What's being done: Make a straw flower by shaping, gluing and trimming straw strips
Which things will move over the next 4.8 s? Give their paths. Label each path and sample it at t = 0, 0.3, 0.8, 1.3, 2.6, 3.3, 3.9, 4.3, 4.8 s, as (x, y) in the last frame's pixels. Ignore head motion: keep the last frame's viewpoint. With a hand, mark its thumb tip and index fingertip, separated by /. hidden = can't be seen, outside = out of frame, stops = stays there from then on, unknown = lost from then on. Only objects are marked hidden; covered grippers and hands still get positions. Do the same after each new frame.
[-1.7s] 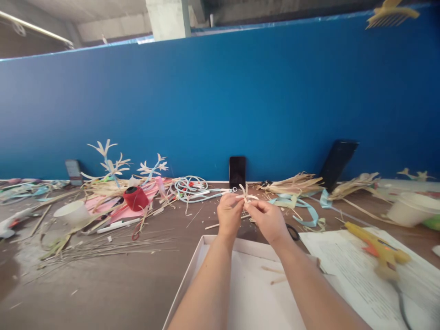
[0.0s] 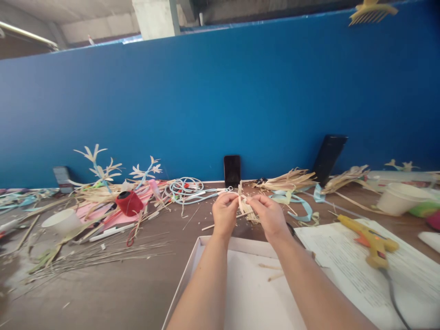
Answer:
right hand: (248, 197)/(250, 205) (248, 197)/(248, 206) (257, 190)/(255, 193) (256, 194)/(253, 194) (247, 200)/(245, 194) (244, 200)/(245, 198) (244, 201)/(246, 200) (244, 201)/(245, 200) (263, 189)/(260, 191)

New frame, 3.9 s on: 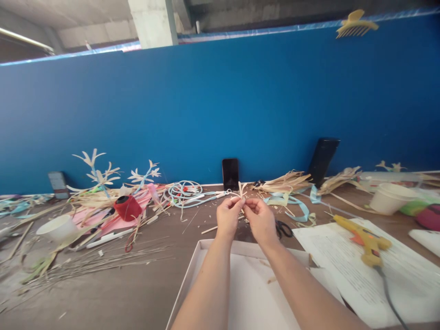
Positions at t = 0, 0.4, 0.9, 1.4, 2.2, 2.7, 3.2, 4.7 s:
small pale straw flower: (242, 195) (242, 197) (244, 199) (245, 200) (241, 198) (242, 199) (241, 198) (248, 204)
left hand: (244, 199)/(244, 200) (243, 199)/(244, 202) (240, 202)/(244, 204) (241, 203)/(245, 203) (241, 200)/(244, 201) (240, 202)/(243, 202) (239, 202)/(243, 202) (249, 206)/(251, 207)
right hand: (243, 203)/(245, 202) (243, 204)/(244, 202) (261, 191)/(258, 193) (257, 193)/(256, 201) (255, 195)/(254, 202) (260, 192)/(256, 195) (249, 197)/(251, 193) (258, 191)/(255, 195)

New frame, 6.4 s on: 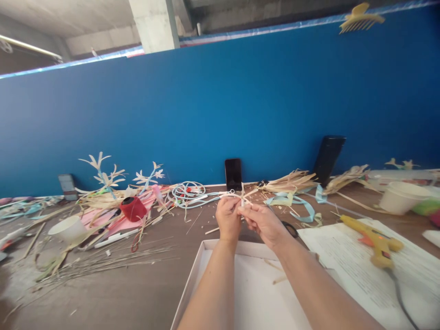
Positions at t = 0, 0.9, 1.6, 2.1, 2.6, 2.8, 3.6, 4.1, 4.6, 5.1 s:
small pale straw flower: (243, 197) (231, 190) (177, 183) (163, 196) (153, 203) (160, 205) (170, 206) (187, 209) stops
left hand: (241, 202)/(243, 201) (235, 196)/(233, 196) (180, 189)/(179, 193) (175, 206)/(176, 205) (155, 206)/(157, 206) (162, 208)/(163, 208) (170, 209)/(170, 205) (159, 206)/(160, 202) (236, 198)/(235, 195) (247, 206)/(245, 202)
right hand: (240, 208)/(247, 216) (246, 209)/(252, 190) (258, 203)/(260, 195) (256, 204)/(257, 198) (255, 205)/(254, 201) (254, 205)/(253, 203) (254, 205)/(254, 203) (254, 204)/(254, 201) (259, 201)/(257, 192) (252, 208)/(250, 193)

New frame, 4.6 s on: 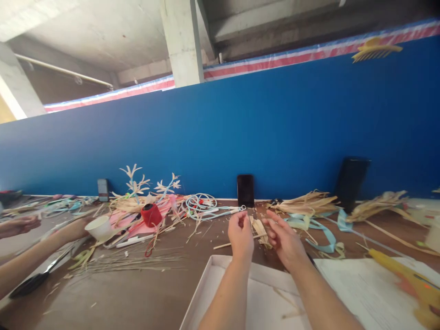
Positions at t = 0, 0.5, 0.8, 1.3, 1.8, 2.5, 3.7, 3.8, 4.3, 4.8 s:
left hand: (246, 215)/(246, 211) (257, 224)/(255, 220) (250, 222)/(252, 224) (255, 226)/(257, 222) (251, 225)/(256, 223) (255, 224)/(256, 219) (253, 223)/(256, 225) (255, 225)/(256, 232) (232, 213)/(235, 227) (254, 224)/(256, 227)
right hand: (269, 221)/(269, 211) (262, 227)/(261, 211) (263, 228)/(261, 214) (265, 227)/(263, 216) (266, 227)/(261, 217) (259, 235)/(255, 215) (264, 233)/(251, 232) (263, 234)/(252, 238) (260, 239)/(242, 231) (256, 238)/(241, 237)

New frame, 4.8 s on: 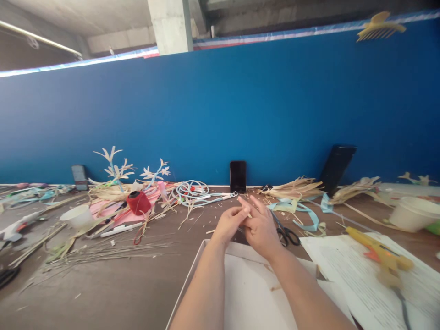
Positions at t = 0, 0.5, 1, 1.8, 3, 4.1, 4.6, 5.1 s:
left hand: (247, 209)/(248, 212) (216, 196)/(220, 206) (238, 202)/(239, 203) (236, 201)/(239, 203) (217, 198)/(216, 197) (237, 201)/(247, 203) (242, 205)/(242, 207) (250, 213)/(251, 219)
right hand: (248, 222)/(234, 222) (247, 226)/(233, 226) (250, 215)/(244, 212) (279, 199)/(261, 195) (270, 200)/(266, 201) (246, 210)/(246, 212) (267, 198)/(264, 198) (265, 200)/(261, 202)

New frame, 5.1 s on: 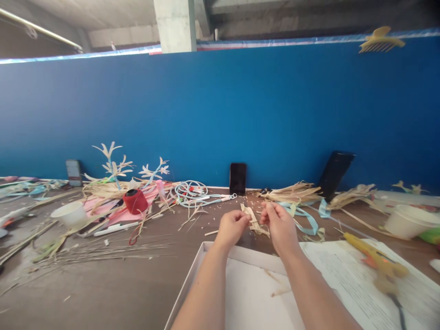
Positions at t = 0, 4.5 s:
left hand: (251, 215)/(251, 221) (231, 207)/(234, 204)
right hand: (267, 202)/(262, 204) (402, 223)/(361, 217)

